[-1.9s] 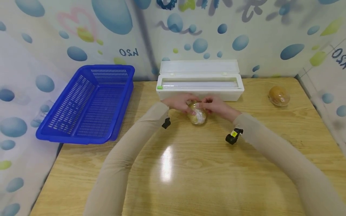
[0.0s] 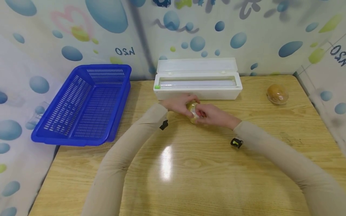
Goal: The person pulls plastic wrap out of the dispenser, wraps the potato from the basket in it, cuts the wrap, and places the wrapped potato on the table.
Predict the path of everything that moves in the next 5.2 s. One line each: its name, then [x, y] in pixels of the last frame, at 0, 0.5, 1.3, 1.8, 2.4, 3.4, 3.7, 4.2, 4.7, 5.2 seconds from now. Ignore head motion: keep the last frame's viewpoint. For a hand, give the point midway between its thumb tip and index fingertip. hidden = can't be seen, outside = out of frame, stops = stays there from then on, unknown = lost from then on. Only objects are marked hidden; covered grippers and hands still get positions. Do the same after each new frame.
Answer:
left hand: [194, 110] [196, 111] [196, 113] [196, 113] [194, 112] [179, 113] [176, 120] [171, 135] [183, 130] [187, 130]
right hand: [194, 119] [196, 119] [199, 119] [197, 120] [194, 120] [195, 116] [190, 112] [193, 111] [190, 111] [187, 109]

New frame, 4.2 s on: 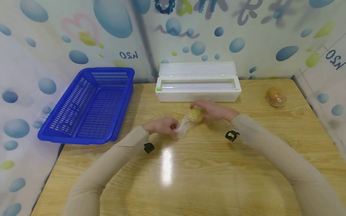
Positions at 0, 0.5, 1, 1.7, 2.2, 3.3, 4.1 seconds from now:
left hand: [172, 135] [183, 130] [188, 131] [189, 123] [193, 128] [198, 126] [197, 121]
right hand: [193, 112] [190, 112] [188, 110] [187, 109] [189, 106] [190, 107] [192, 107]

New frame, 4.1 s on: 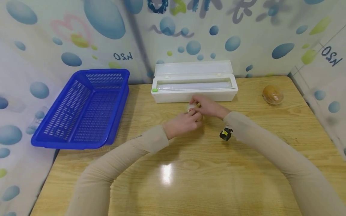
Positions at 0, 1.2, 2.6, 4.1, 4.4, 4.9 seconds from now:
left hand: [193, 121] [192, 111] [190, 114] stops
right hand: [188, 107] [189, 107] [190, 107] [189, 114] stops

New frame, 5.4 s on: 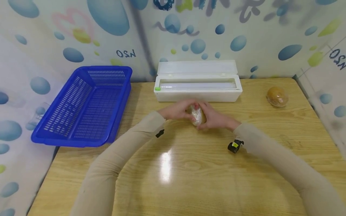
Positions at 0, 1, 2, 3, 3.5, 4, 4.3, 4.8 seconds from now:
yellow potato in clear plastic wrap: [197, 115] [201, 114] [204, 110] [197, 117] stops
left hand: [195, 114] [197, 108] [199, 107] [192, 119] [191, 117] [188, 117] [185, 118] [184, 121]
right hand: [193, 115] [200, 114] [199, 110] [195, 119] [200, 117] [198, 119] stops

